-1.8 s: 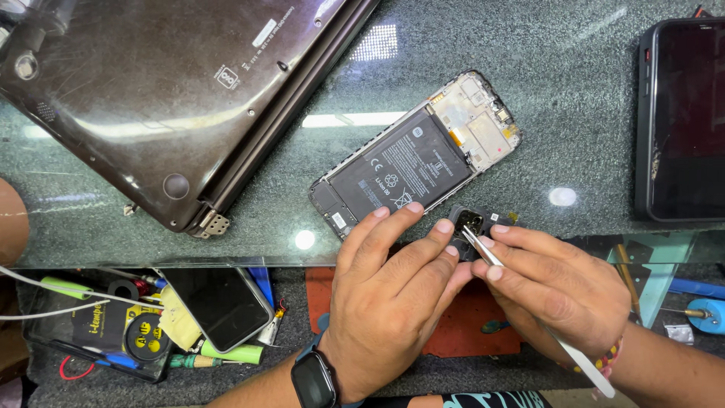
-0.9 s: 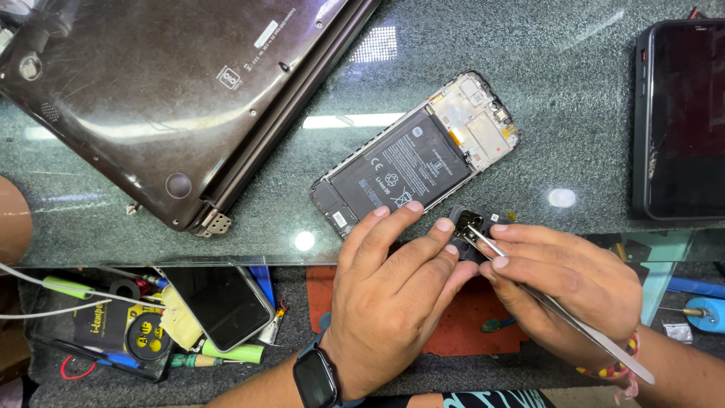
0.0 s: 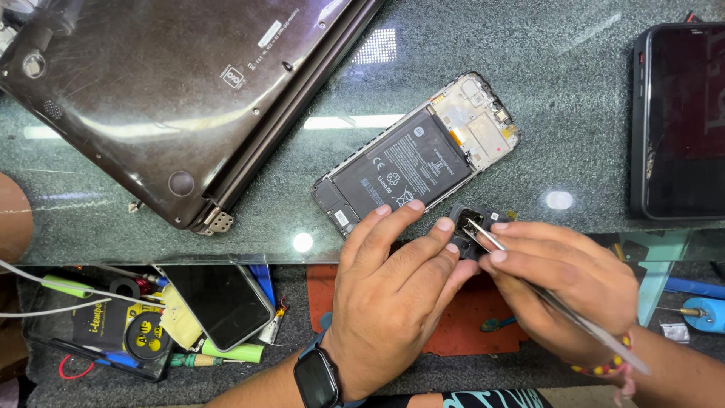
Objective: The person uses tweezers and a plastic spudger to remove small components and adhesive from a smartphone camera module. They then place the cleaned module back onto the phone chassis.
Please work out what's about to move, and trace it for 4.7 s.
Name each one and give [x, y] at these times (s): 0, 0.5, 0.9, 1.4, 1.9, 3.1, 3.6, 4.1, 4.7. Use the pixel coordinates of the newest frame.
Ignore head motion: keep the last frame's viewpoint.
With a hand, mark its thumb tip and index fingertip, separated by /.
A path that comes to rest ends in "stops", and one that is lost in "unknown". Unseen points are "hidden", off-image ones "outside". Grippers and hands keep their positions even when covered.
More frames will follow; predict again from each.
metal tweezers: [558, 299] [542, 297] [546, 303] [588, 292] [507, 276] [545, 252] [500, 267] [461, 241] [515, 252]
black camera module cover: [483, 232] [482, 231] [483, 233] [485, 239] [482, 239] [487, 247] [475, 241] [478, 244] [481, 246]
right hand: [484, 261]/[496, 251] [479, 258]/[490, 250] [481, 265]/[490, 252] [521, 256]/[530, 237] [475, 259]/[469, 223] [517, 224]/[513, 210] [465, 252]/[468, 223] [458, 255]/[477, 228] [489, 242]/[492, 213]

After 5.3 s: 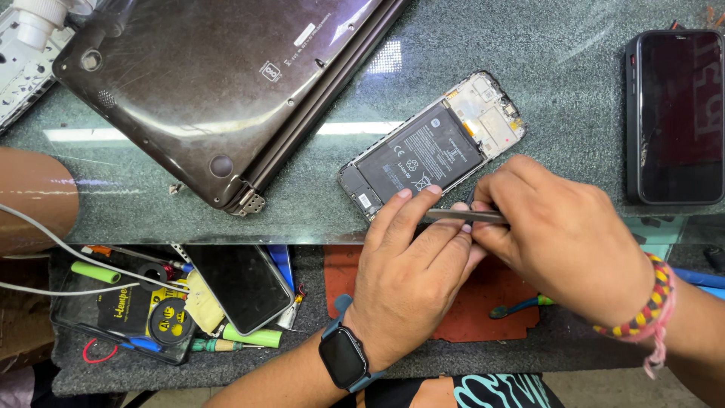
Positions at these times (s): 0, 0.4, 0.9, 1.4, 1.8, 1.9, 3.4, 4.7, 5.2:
metal tweezers: [476, 216] [520, 201] [510, 235] [477, 210] [562, 206] [581, 211] [674, 238] [564, 273] [579, 269]
black camera module cover: [498, 222] [500, 222] [488, 213] [479, 206] [502, 222] [504, 222] [523, 223] [511, 197] [509, 198]
left hand: [479, 250]/[465, 231] [485, 255]/[466, 236] [481, 251]/[466, 232] [482, 254]/[468, 234] [486, 254]/[468, 234] [487, 253]/[468, 232] [508, 276]/[483, 227] [494, 248]/[475, 205] [500, 247]/[475, 206]
right hand: [475, 232]/[490, 207] [507, 216]/[524, 192] [484, 227]/[489, 201] [478, 224]/[494, 199] [545, 207]/[553, 197] [563, 210]/[566, 208] outside/[631, 206] [501, 256]/[524, 247] [511, 247]/[540, 246]

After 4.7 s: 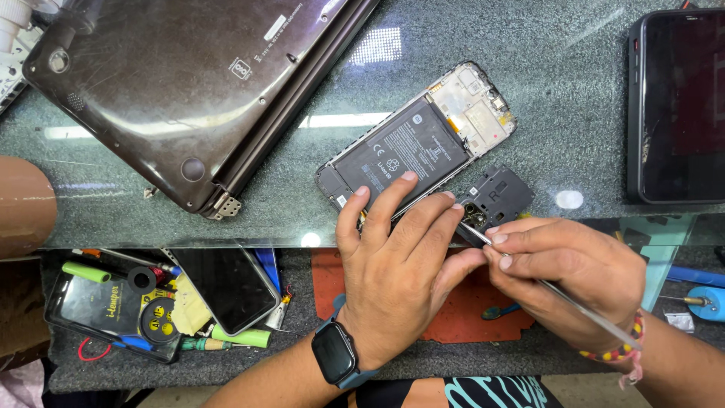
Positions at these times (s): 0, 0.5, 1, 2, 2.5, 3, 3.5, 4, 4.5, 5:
metal tweezers: [549, 286] [566, 281] [546, 281] [586, 275] [595, 258] [584, 276] [554, 275] [589, 267] [568, 274] [554, 279]
right hand: [485, 264]/[507, 257] [496, 255]/[525, 256] [482, 260]/[503, 251] [517, 253]/[548, 257] [523, 245]/[550, 255] [509, 249]/[545, 257] [489, 251]/[519, 252] [510, 247]/[539, 256] [497, 254]/[529, 257] [495, 258]/[521, 259]

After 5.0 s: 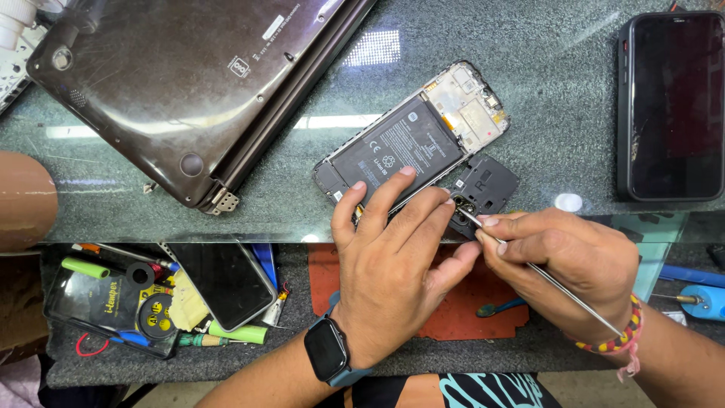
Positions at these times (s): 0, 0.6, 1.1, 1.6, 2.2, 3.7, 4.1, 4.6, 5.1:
metal tweezers: [540, 272] [569, 260] [546, 262] [558, 267] [534, 284] [554, 288] [551, 277] [547, 285] [588, 273]
right hand: [484, 252]/[509, 252] [510, 240]/[540, 252] [508, 250]/[538, 256] [496, 248]/[526, 253] [474, 249]/[502, 250] [480, 244]/[511, 249] [482, 246]/[508, 245] [483, 248]/[507, 250] [505, 242]/[531, 252]

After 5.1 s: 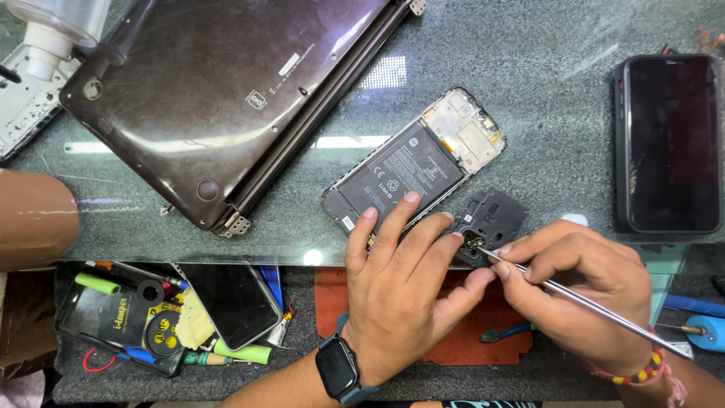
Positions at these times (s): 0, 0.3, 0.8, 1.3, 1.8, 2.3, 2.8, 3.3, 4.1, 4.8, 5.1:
metal tweezers: [585, 303] [572, 299] [558, 304] [574, 294] [571, 298] [575, 285] [587, 294] [579, 294] [583, 289] [591, 313] [534, 321]
right hand: [506, 270]/[530, 280] [497, 272]/[524, 280] [483, 261]/[508, 266] [496, 261]/[521, 268] [493, 263]/[516, 270] [497, 258]/[521, 265] [502, 266]/[530, 276] [498, 259]/[522, 266] [498, 256]/[523, 265] [511, 256]/[509, 233] [484, 269]/[480, 244]

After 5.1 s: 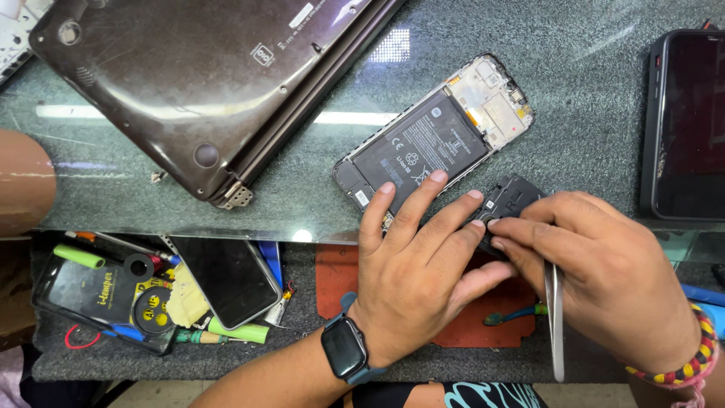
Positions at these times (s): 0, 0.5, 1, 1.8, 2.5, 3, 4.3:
metal tweezers: [555, 306] [529, 279] [530, 281] [578, 305] [516, 275] [628, 284] [558, 266]
black camera module cover: [510, 212] [501, 219] [492, 237] [513, 222] [492, 233] [514, 226] [505, 234]
right hand: [503, 254]/[501, 228] [530, 263]/[505, 231] [498, 251]/[501, 223] [522, 249]/[519, 222] [501, 256]/[513, 234] [564, 224]/[574, 222] [514, 221]/[534, 203]

